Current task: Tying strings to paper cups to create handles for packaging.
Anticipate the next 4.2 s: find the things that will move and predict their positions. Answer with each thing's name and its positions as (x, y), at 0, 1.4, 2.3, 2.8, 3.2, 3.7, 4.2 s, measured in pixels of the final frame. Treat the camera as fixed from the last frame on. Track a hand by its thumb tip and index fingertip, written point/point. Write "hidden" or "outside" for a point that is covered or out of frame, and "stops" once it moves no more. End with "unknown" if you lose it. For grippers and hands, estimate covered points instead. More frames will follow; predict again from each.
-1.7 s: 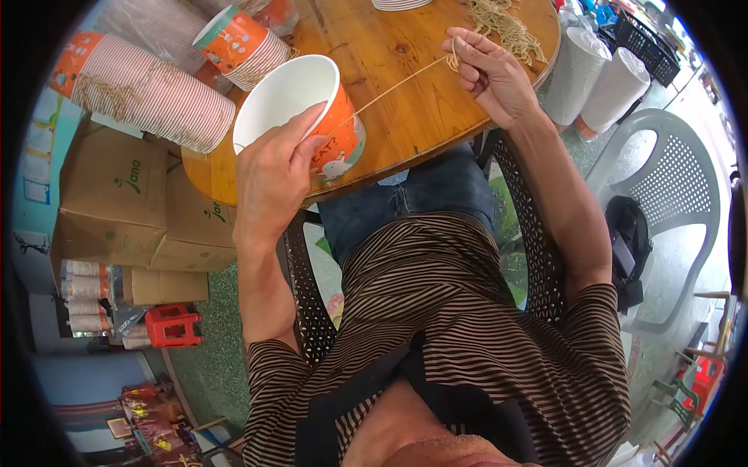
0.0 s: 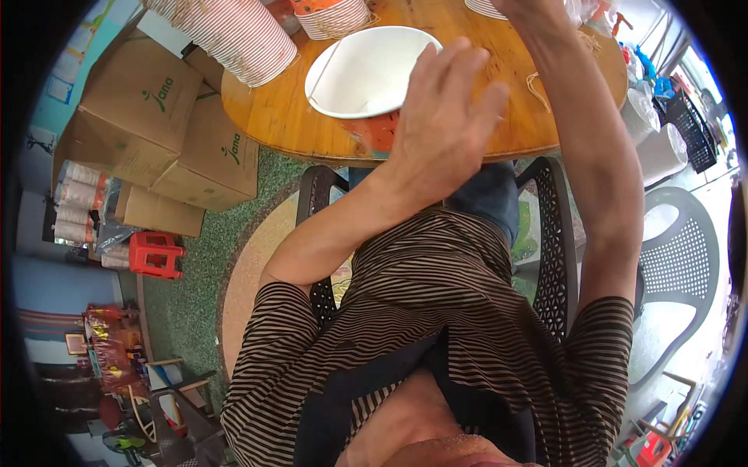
orange Halloween paper cup: (368, 84) (417, 78) (431, 79) (432, 84) (427, 82) (424, 81) (432, 82)
tan twine string: hidden (438, 42) (447, 42) (449, 42) (447, 39) (458, 41) (485, 76)
left hand: (493, 119)/(496, 95) (430, 113)/(423, 103) (439, 113)/(437, 93) (444, 87)/(461, 81) (449, 92)/(441, 94) (464, 75)/(458, 79) (460, 77)/(456, 78)

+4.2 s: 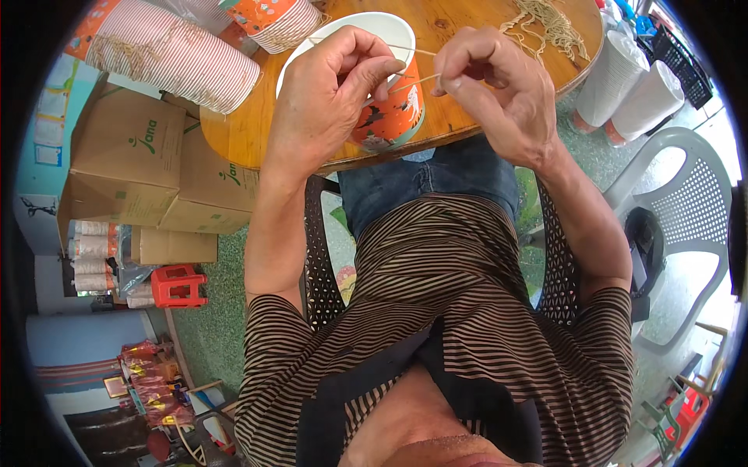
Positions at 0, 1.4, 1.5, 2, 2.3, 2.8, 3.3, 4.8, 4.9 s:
tan twine string: (418, 53) (402, 43) (402, 43) (402, 50) (396, 50) (396, 52) (390, 57) stops
left hand: (394, 61)/(391, 63) (401, 68)/(401, 83) (402, 68)/(402, 84) (386, 79)/(390, 75) (397, 105)/(399, 74) (398, 102)/(399, 78) (385, 93)/(386, 83) (386, 96)/(388, 90) (390, 99)/(388, 93)
right hand: (452, 79)/(445, 67) (406, 101)/(410, 88) (407, 98)/(410, 88) (409, 113)/(410, 110) (416, 107)/(413, 105) (415, 102)/(413, 101) (415, 101)/(401, 99) (410, 95)/(411, 98) (410, 93)/(407, 96)

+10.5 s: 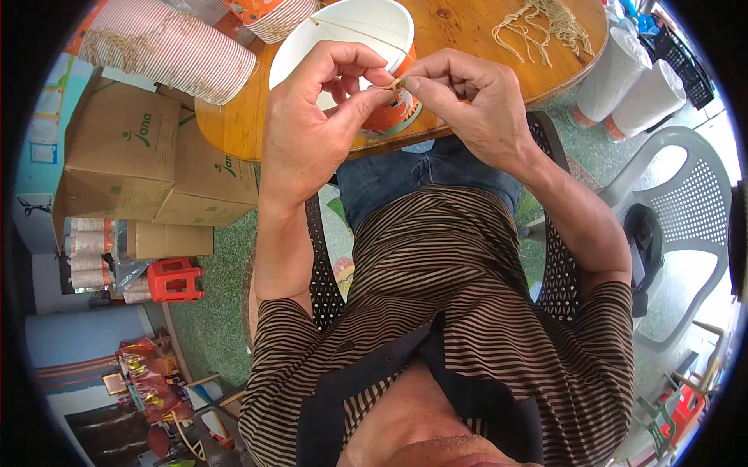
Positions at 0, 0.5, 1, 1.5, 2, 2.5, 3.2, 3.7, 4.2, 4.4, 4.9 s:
orange Halloween paper cup: (351, 62) (351, 61) (354, 62) (356, 63) (357, 62) (364, 64) (370, 60) (319, 84) (261, 158) (265, 229) (368, 203)
tan twine string: (392, 47) (396, 45) (400, 40) (403, 41) (410, 39) (415, 43) (445, 29) (386, 85) (350, 158) (338, 186) (396, 170)
left hand: (392, 89)/(378, 65) (379, 83)/(375, 64) (390, 87)/(390, 68) (388, 90)/(389, 81) (391, 93)/(388, 89) (410, 95)/(407, 71) (398, 96)/(400, 90) (337, 90)/(322, 89) (286, 172)/(272, 173) (272, 201)/(256, 206) (343, 135)/(339, 134)
right hand: (412, 82)/(407, 83) (417, 78)/(418, 81) (419, 78)/(418, 82) (425, 74)/(422, 77) (431, 70)/(429, 68) (430, 71)/(427, 72) (473, 43)/(468, 27) (430, 131)/(423, 89) (394, 191)/(368, 145) (392, 242)/(367, 189) (422, 213)/(409, 164)

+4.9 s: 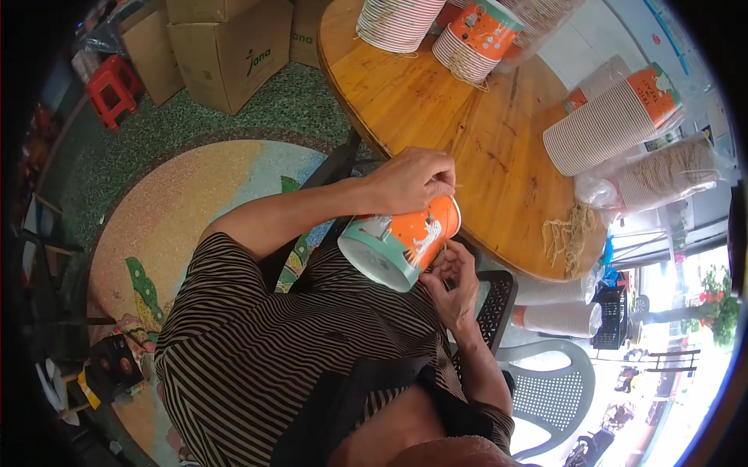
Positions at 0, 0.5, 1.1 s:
tan twine string: (445, 239) (441, 227) (449, 216)
left hand: (449, 189)/(446, 184) (445, 181)/(440, 176) (443, 166)/(437, 163)
right hand: (419, 275)/(449, 242) (408, 280)/(444, 236) (402, 290)/(459, 235)

